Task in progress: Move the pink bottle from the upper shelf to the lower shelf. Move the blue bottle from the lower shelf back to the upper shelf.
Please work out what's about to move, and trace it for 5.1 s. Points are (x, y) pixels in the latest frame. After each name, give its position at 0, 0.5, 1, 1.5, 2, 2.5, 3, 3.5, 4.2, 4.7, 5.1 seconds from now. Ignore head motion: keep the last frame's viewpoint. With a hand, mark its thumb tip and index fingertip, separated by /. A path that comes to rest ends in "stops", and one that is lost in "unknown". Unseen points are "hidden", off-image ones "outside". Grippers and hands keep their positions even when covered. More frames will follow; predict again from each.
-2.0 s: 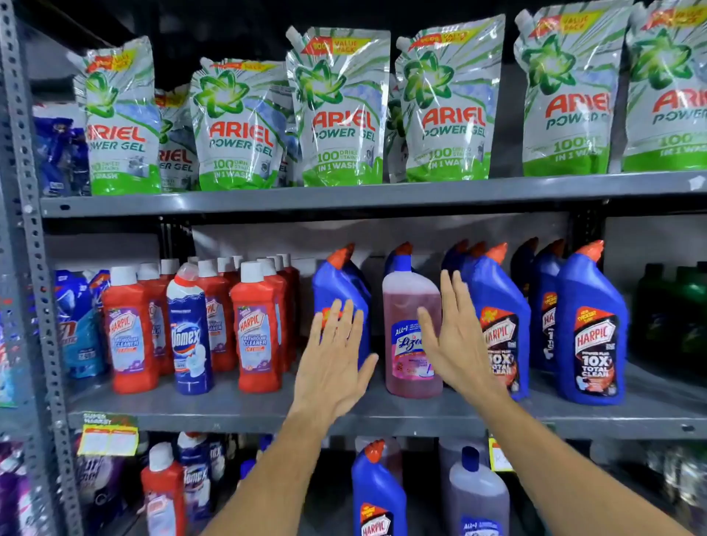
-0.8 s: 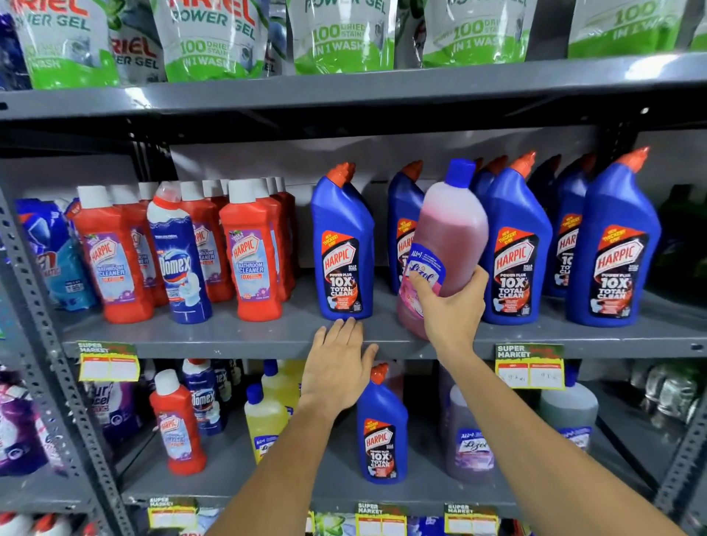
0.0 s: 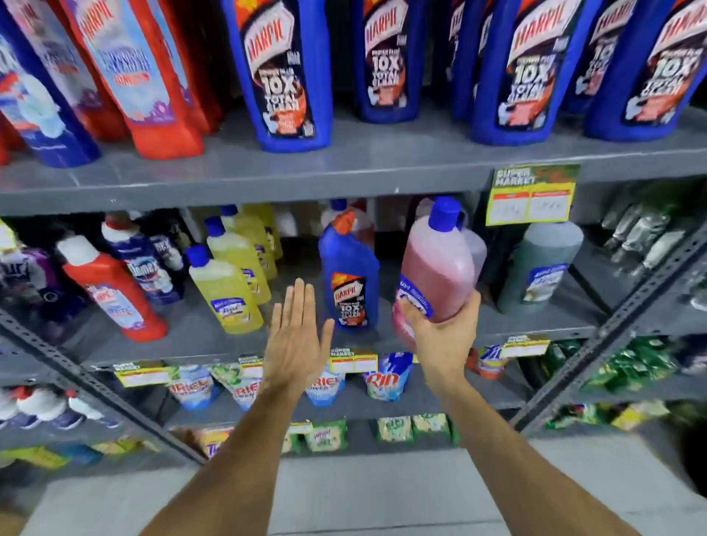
pink Lizol bottle: (435, 274) (404, 276) (395, 262) (394, 271) stops
blue Harpic bottle: (349, 274) (349, 274) (349, 274) (349, 274) (349, 274) (352, 278) (371, 266) outside (398, 27) (401, 19) (400, 20)
left hand: (328, 319)/(305, 287) (332, 344)/(315, 319) (329, 342)/(313, 317) (328, 343)/(312, 317) (322, 345)/(306, 318) (322, 344)/(305, 318) (303, 296)/(276, 256) (308, 169)/(264, 116) (316, 174)/(295, 148) stops
right hand: (404, 301)/(445, 284) (387, 304)/(424, 290) (384, 301)/(411, 293) (389, 332)/(403, 318) (340, 288)/(365, 240) (347, 307)/(365, 269) (364, 299)/(389, 246) outside (381, 130)/(428, 42) (391, 128)/(431, 65) (393, 123)/(432, 66)

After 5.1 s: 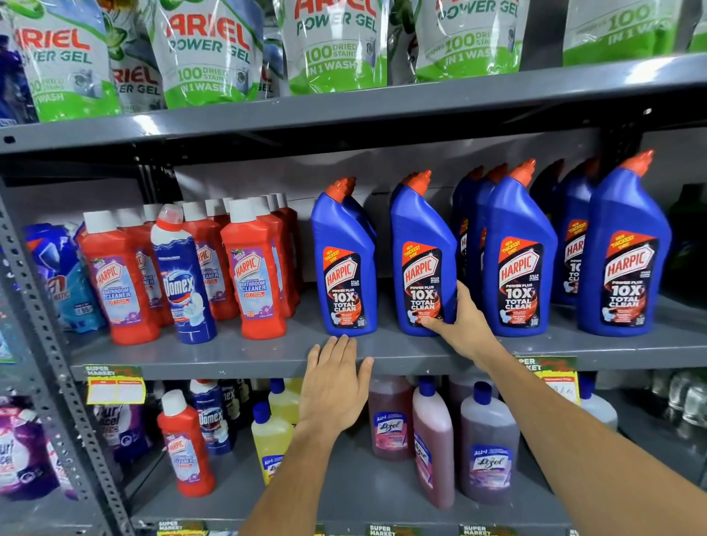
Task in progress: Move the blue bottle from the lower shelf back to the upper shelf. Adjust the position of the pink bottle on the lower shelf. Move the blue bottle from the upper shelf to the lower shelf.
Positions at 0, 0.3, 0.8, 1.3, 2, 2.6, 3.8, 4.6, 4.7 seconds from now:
pink Lizol bottle: (433, 443) (433, 443) (433, 443) (433, 443) (426, 433) (395, 437) (382, 422) stops
blue Harpic bottle: (423, 259) (423, 259) (424, 258) (442, 280) stops
left hand: (367, 357)/(351, 336) (367, 357)/(352, 335) (366, 357)/(353, 334) (369, 443)/(356, 397) (354, 512)/(338, 480) (353, 514)/(338, 481) (339, 499)/(316, 461) (144, 368)/(116, 339) (142, 367)/(119, 338)
right hand: (422, 320)/(447, 282) (422, 321)/(450, 277) (420, 323)/(451, 284) (419, 392)/(437, 379) (420, 457)/(448, 432) (398, 477)/(411, 429) (398, 513)/(417, 482) (157, 328)/(186, 282) (158, 314)/(199, 267)

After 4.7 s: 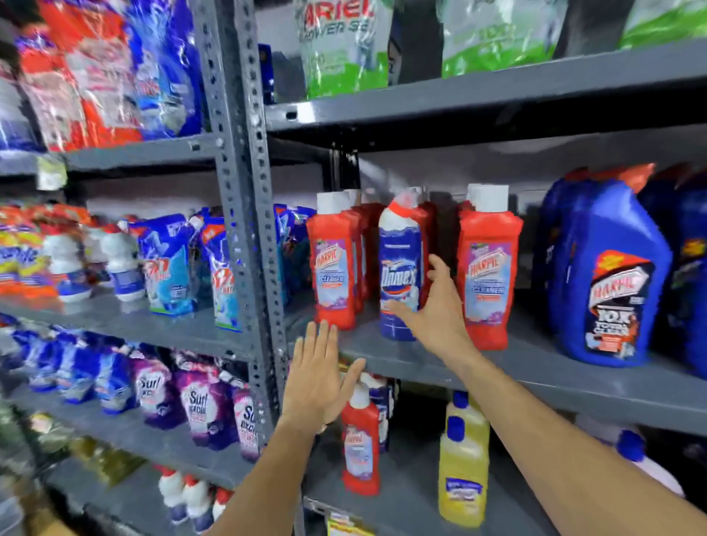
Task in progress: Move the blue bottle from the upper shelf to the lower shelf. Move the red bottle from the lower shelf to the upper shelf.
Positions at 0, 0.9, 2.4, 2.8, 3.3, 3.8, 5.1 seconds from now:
blue Domex bottle: (400, 269) (425, 302) (404, 436) stops
red Harpic bottle: (360, 442) (360, 442) (360, 442) (361, 434) (390, 455) (385, 406) (407, 264)
left hand: (359, 359)/(330, 323) (351, 378)/(313, 341) (350, 512)/(332, 474) (339, 507)/(330, 475) (339, 505)/(328, 472) (316, 427)/(298, 392) (350, 354)/(337, 335)
right hand: (387, 306)/(426, 259) (394, 329)/(431, 295) (406, 476)/(427, 459) (352, 458)/(371, 427) (384, 479)/(395, 455) (387, 433)/(387, 402) (395, 337)/(413, 295)

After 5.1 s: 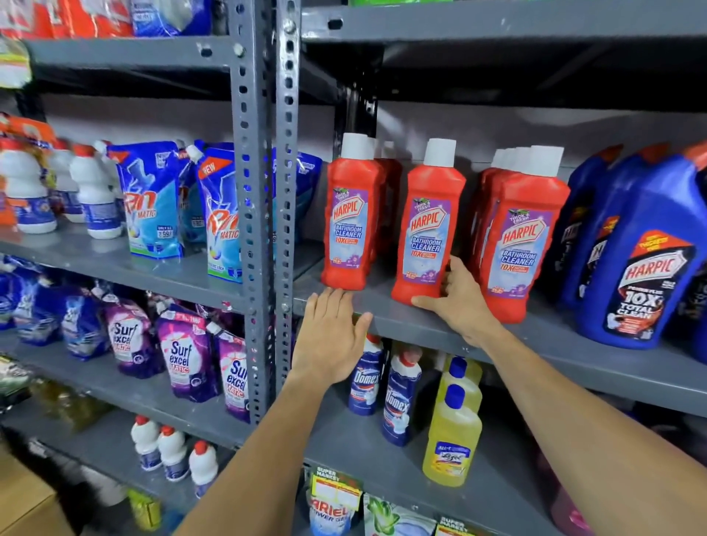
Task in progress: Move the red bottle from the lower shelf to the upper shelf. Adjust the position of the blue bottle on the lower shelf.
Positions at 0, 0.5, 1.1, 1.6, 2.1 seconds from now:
left hand: (364, 314)/(348, 294) (365, 314)/(349, 295) (353, 378)/(333, 334) (343, 462)/(324, 422) (328, 469)/(314, 441)
right hand: (411, 301)/(432, 260) (409, 300)/(431, 261) (420, 328)/(463, 282) (381, 432)/(407, 397) (392, 414)/(408, 400)

